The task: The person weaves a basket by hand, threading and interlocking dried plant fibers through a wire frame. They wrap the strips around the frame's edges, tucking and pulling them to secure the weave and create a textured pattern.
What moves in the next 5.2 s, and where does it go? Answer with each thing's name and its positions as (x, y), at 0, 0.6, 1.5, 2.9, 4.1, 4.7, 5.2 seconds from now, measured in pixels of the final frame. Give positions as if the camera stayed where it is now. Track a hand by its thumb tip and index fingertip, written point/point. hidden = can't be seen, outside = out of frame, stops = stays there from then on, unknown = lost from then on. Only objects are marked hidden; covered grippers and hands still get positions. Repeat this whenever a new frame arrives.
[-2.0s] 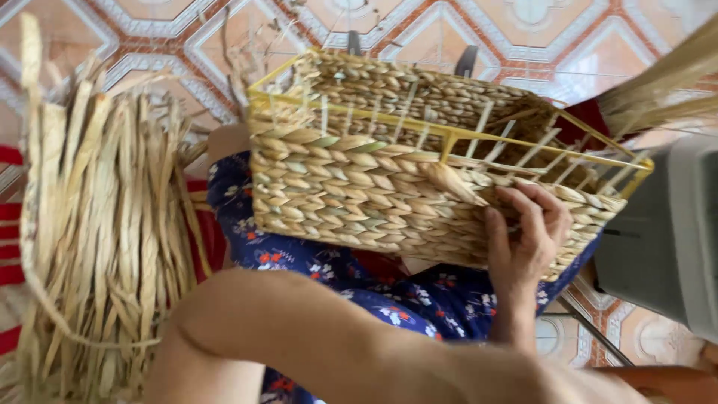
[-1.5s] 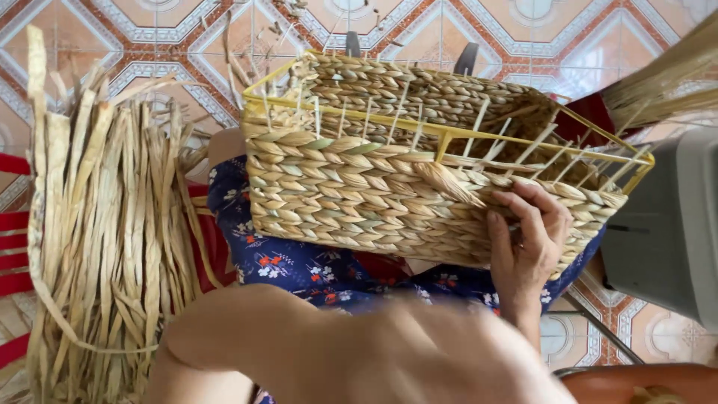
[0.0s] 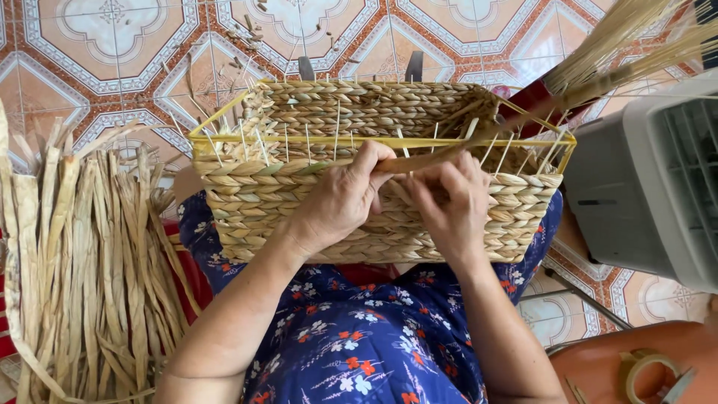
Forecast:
woven basket with yellow wire frame: (381, 174) (384, 171) (386, 172) (399, 182) (391, 172) (378, 174) (382, 172)
short dried fiber strip: (449, 155) (463, 177) (435, 174) (459, 204) (459, 204) (459, 204) (454, 208)
long dried fiber strip: hidden hidden hidden hidden (117, 202) (537, 265) (511, 217)
left hand: (393, 172)/(390, 163) (427, 172)/(434, 160) (426, 175)/(421, 171) (110, 264)/(101, 256) (131, 249)/(148, 243) (379, 275)/(382, 262) (428, 171)/(431, 154)
right hand: (410, 186)/(418, 176) (479, 184)/(491, 167) (444, 176)/(443, 153) (537, 198)/(536, 193) (496, 212)/(488, 199) outside/(704, 268) (490, 196)/(490, 177)

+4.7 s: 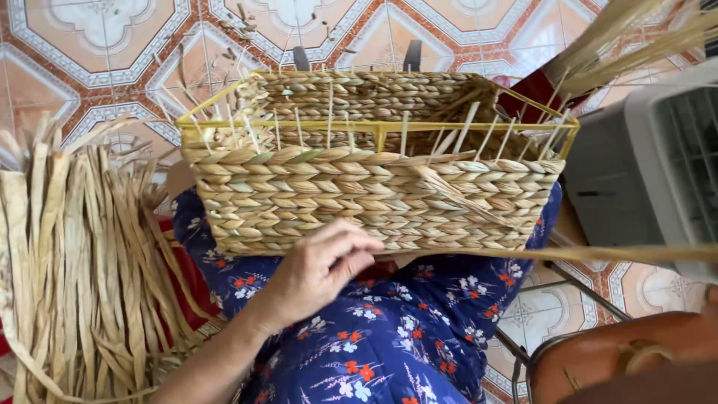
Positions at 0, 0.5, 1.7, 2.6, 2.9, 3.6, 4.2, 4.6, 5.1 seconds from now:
short dried fiber strip: (460, 199) (453, 197) (422, 189) hidden hidden hidden hidden hidden hidden
long dried fiber strip: (538, 254) (505, 206) (514, 191) (478, 232) (466, 237) (604, 200) (587, 188) (589, 162) (561, 162)
left hand: (377, 264)/(380, 251) (426, 158)/(428, 140) (423, 149)/(420, 142) (440, 155)/(438, 155) (447, 155)/(452, 154) (464, 167)/(461, 152) (453, 145)/(455, 141) (457, 154)/(461, 150) (446, 147)/(450, 129)
right hand: outside/(711, 255) (491, 185)/(489, 165) (450, 206)/(455, 194) (471, 167)/(475, 155) (506, 168)/(521, 164) (494, 165)/(491, 148) (470, 175)/(471, 160) (554, 168)/(554, 151) (506, 190)/(523, 171)

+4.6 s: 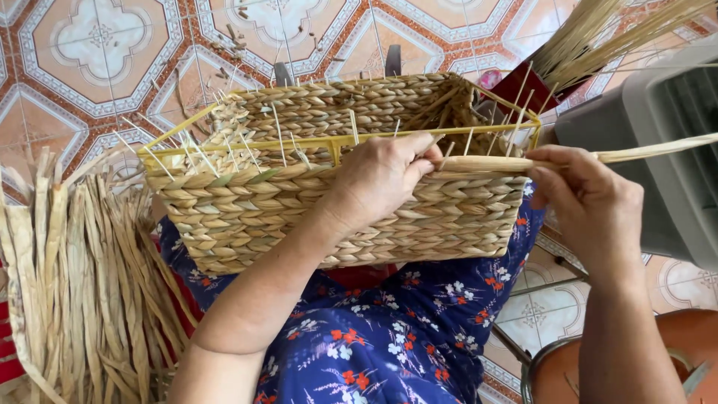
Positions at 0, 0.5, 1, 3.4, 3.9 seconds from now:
woven basket with yellow wire frame: (340, 174) (340, 177) (334, 179) (433, 174) (384, 191)
long dried fiber strip: (572, 160) (541, 164) (487, 201) (488, 214) (488, 214)
long dried fiber strip: hidden hidden hidden (24, 210) outside
left hand: (429, 163)/(433, 160) (411, 160)/(414, 141) (456, 174)/(451, 167) (34, 230)/(27, 225) outside/(27, 225)
right hand: (531, 171)/(530, 154) (482, 197)/(495, 178) (499, 166)/(505, 133) (623, 186)/(619, 182) (517, 217)/(515, 215)

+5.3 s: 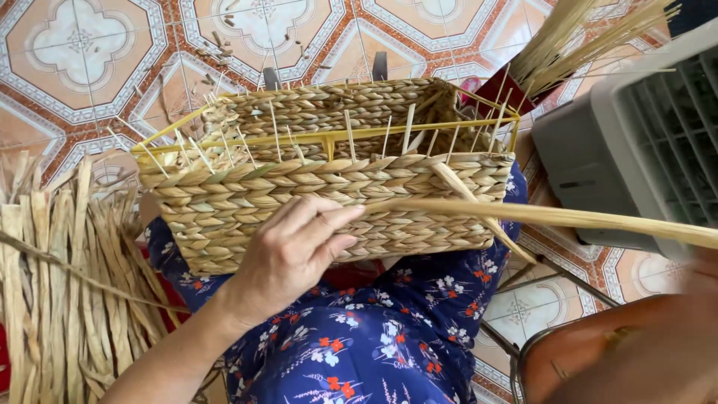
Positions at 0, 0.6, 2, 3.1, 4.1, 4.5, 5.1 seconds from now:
woven basket with yellow wire frame: (331, 177) (345, 165) (343, 160) (346, 164) (343, 161) (347, 158) (344, 164)
long dried fiber strip: (482, 213) (491, 208) (467, 191) (514, 180) (527, 218) (515, 155) (590, 171)
long dried fiber strip: (527, 214) (611, 204) (567, 176) (570, 150) (593, 137) (519, 232) (594, 230)
left hand: (358, 246)/(361, 209) (443, 166)/(444, 146) (453, 145)/(453, 129) (463, 153)/(462, 151) (471, 149)/(472, 148) (472, 145)/(471, 136) (479, 141)/(478, 141)
right hand: (717, 262)/(715, 226) (521, 183)/(519, 171) (480, 207)/(489, 198) (532, 155)/(546, 146) (533, 159)/(542, 124) (528, 165)/(531, 160) (486, 178)/(500, 154)

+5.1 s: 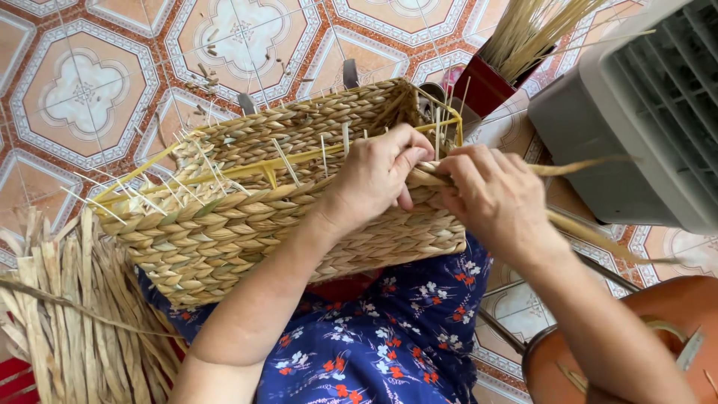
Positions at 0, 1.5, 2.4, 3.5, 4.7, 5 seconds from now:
long dried fiber strip: (538, 169) (479, 212) (451, 114) (367, 133) hidden hidden
long dried fiber strip: (567, 227) (585, 164) hidden (480, 204) (605, 153) (593, 173)
left hand: (424, 150)/(426, 149) (435, 162)/(434, 141) (453, 187)/(441, 172) (324, 185)/(336, 174) (475, 147)/(463, 135) (459, 118)/(456, 114)
right hand: (442, 185)/(450, 160) (471, 158)/(483, 150) (451, 160)/(447, 145) (494, 143)/(478, 130) (472, 131)/(469, 124) (471, 156)/(472, 144)

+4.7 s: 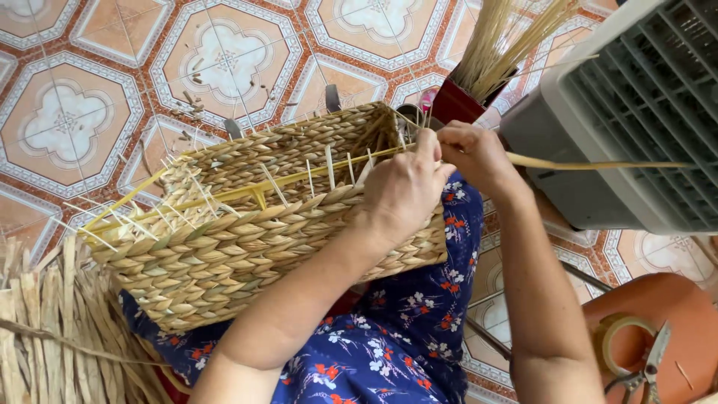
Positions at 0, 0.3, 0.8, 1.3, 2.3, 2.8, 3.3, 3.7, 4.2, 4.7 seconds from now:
woven basket with yellow wire frame: (275, 215) (263, 227) (272, 268) (293, 259) (197, 307) (170, 320) (195, 302) (197, 305) (197, 303) (185, 312)
long dried fiber strip: hidden hidden (370, 145) outside outside outside (311, 342) (299, 349) (249, 372) (225, 332)
long dried fiber strip: (561, 166) (548, 185) (501, 257) (365, 243) (322, 279) (345, 346) (353, 323) (340, 311) (306, 276) (261, 337)
left hand: (444, 165)/(433, 155) (427, 139)/(424, 135) (309, 214)/(278, 221) (157, 357)/(139, 338) (128, 361)/(107, 362) (117, 384)/(102, 374) (158, 364)/(149, 353) (146, 341)/(127, 344) (160, 343)/(158, 339) (137, 364)/(118, 357)
right hand: (442, 150)/(439, 143) (442, 174)/(441, 162) (453, 176)/(426, 169) (431, 273)/(437, 250) (180, 336)/(158, 331) (235, 343)/(221, 322) (230, 335)/(218, 330) (190, 326)/(156, 316) (241, 331)/(224, 304) (245, 354)/(252, 337)

